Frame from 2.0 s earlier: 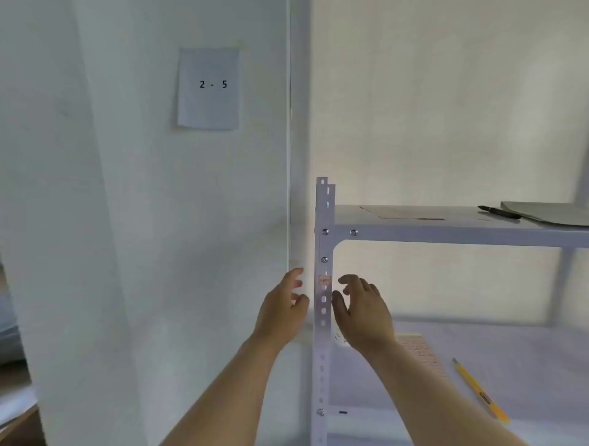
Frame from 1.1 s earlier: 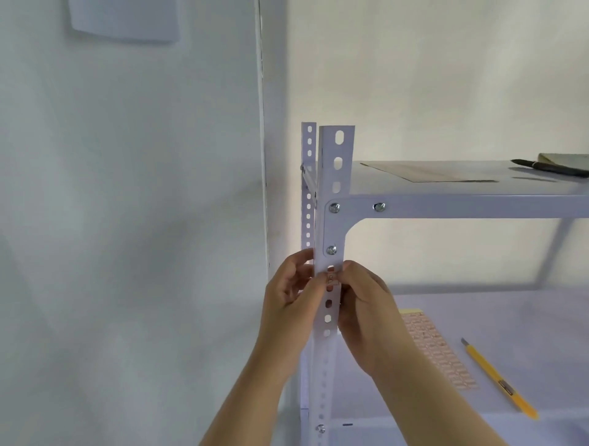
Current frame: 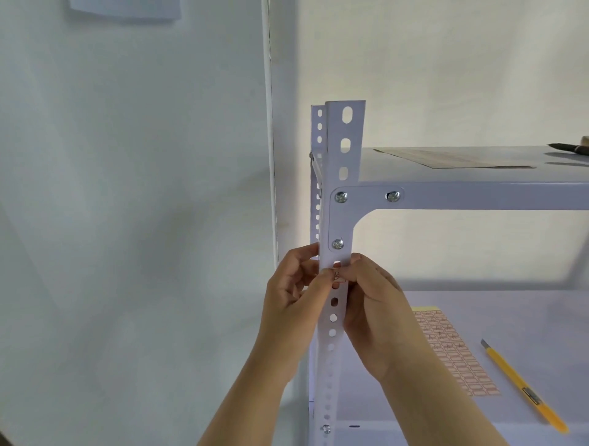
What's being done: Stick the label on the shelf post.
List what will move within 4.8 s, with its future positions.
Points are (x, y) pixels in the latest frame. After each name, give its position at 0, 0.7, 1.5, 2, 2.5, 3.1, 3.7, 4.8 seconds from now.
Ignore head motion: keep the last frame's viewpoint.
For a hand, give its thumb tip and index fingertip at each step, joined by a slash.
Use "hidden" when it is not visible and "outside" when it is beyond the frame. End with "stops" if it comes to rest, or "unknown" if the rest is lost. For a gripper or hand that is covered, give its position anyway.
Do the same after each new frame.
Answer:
right hand: (337, 273)/(320, 276) (338, 271)/(316, 271) (340, 271)/(317, 274) (335, 279)/(317, 277) (337, 271)/(315, 271) (341, 270)/(319, 270) (338, 270)/(316, 264) (348, 262)/(352, 275)

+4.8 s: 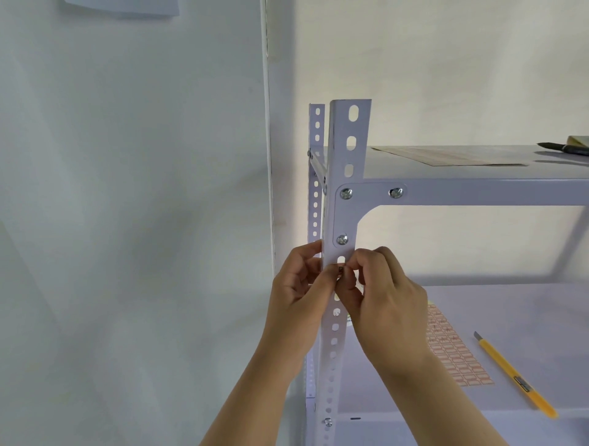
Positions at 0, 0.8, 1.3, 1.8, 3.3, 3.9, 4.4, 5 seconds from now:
small red-bordered label: (341, 269) (341, 271) (341, 271) (339, 273) (363, 291) (365, 287) (351, 285) (353, 286)
left hand: (334, 266)/(336, 244) (334, 268)/(335, 245) (334, 268)/(334, 243) (330, 271)/(331, 245) (327, 267)/(330, 260) (349, 287)/(358, 287) (341, 287)/(353, 274) (344, 289)/(353, 276)
right hand: (352, 257)/(355, 270) (352, 266)/(354, 270) (353, 270)/(352, 259) (352, 273)/(347, 274) (376, 294)/(371, 295) (368, 286)/(377, 281) (363, 291)/(359, 285) (364, 290)/(351, 288)

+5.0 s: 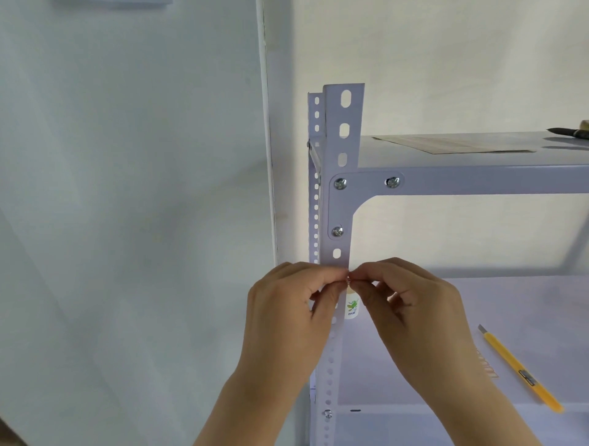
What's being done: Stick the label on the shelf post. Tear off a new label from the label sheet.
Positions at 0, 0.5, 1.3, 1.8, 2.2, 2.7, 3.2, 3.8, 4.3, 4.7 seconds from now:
small red-bordered label: (349, 279) (348, 284) (353, 280) (343, 286) (354, 306) (401, 311) (452, 287) (385, 273) hidden hidden
left hand: (339, 281)/(349, 268) (343, 283)/(340, 283) (348, 283)/(362, 274) (339, 289)/(347, 284) (346, 311)/(357, 312) (393, 313)/(408, 319) (439, 290)/(458, 289) (380, 271)/(384, 270) (346, 271)/(350, 269) (401, 283)/(404, 280)
right hand: (360, 282)/(347, 281) (356, 284)/(352, 292) (363, 285)/(359, 276) (350, 293)/(343, 291) (362, 308)/(354, 322) (410, 312)/(400, 317) (465, 290)/(458, 287) (421, 284)/(409, 277) (434, 281)/(424, 278) (453, 283)/(443, 282)

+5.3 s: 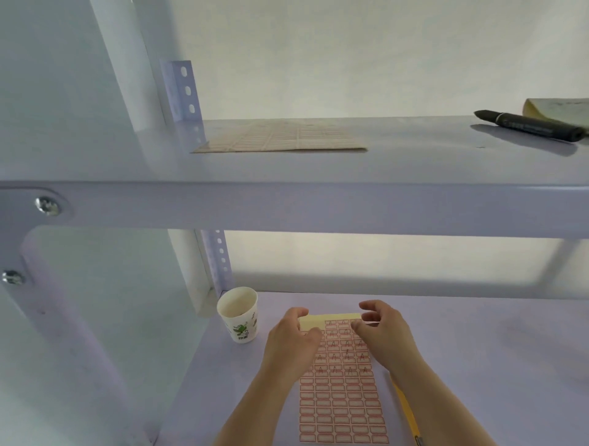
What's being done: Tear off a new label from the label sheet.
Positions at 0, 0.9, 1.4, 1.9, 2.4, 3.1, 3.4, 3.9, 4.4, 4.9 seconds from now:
small red-bordered label with handwriting: (331, 325) (322, 296) hidden hidden hidden hidden (330, 297) (330, 301) (330, 304) (336, 301)
sheet of red labels with yellow backing: (341, 377) (325, 348) (325, 359) (327, 362) (325, 361) (325, 364) (329, 357) (325, 357) (330, 355) (331, 352)
left hand: (315, 328)/(308, 306) (311, 294)/(318, 294) (317, 294)/(325, 295) (325, 300)/(333, 300) (326, 300)/(334, 298) (326, 301)/(339, 301) (315, 294)/(329, 292) (322, 307)/(338, 304) (320, 305)/(333, 299) (322, 302)/(337, 295)
right hand: (354, 323)/(359, 304) (352, 291)/(354, 289) (315, 307)/(324, 305) (329, 306)/(329, 311) (329, 310)/(326, 316) (337, 310)/(336, 321) (324, 310)/(331, 312) (330, 312)/(329, 316) (335, 309)/(331, 315) (342, 306)/(342, 317)

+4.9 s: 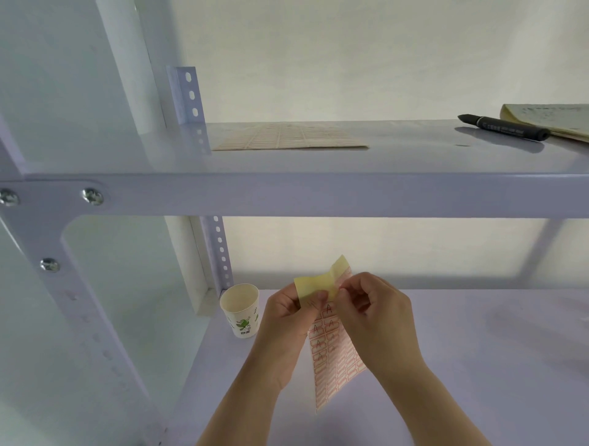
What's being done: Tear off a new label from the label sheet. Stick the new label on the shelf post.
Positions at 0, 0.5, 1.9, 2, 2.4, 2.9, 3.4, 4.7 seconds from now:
small red-bordered label with handwriting: (338, 291) (352, 282) (316, 326) (311, 328) (317, 345) (296, 390) (63, 377) (66, 307)
sheet of red labels with yellow backing: (333, 338) (337, 334) (318, 378) stops
left hand: (324, 292)/(338, 285) (319, 284)/(326, 281) (315, 327)/(321, 327) (310, 328)/(315, 330) (302, 343)/(310, 346) (273, 381)/(286, 391) (55, 366)/(53, 380) (55, 304)/(48, 312)
right hand: (343, 295)/(343, 305) (359, 282)/(357, 293) (318, 334)/(315, 337) (316, 339)/(310, 332) (331, 346)/(322, 350) (319, 395)/(301, 426) (83, 378)/(66, 413) (81, 303)/(79, 328)

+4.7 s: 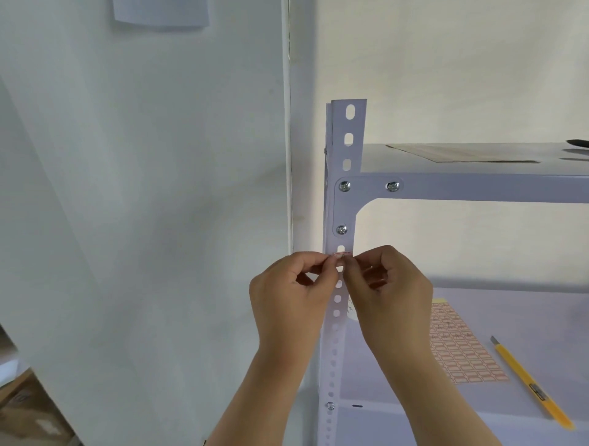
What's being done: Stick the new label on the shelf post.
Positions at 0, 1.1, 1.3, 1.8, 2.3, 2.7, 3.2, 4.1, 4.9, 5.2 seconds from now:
left hand: (333, 256)/(332, 260) (334, 264)/(339, 259) (331, 262)/(339, 258) (328, 262)/(331, 250) (329, 258)/(328, 253) (331, 260)/(329, 255) (329, 260)/(328, 255) (333, 253)/(330, 235) stops
right hand: (347, 257)/(352, 271) (351, 273)/(350, 283) (351, 265)/(349, 277) (347, 257)/(346, 271) (346, 257)/(348, 272) (346, 257)/(347, 269) (346, 258)/(346, 268) (348, 253)/(344, 266) (338, 264)/(342, 265) (335, 252)/(344, 269)

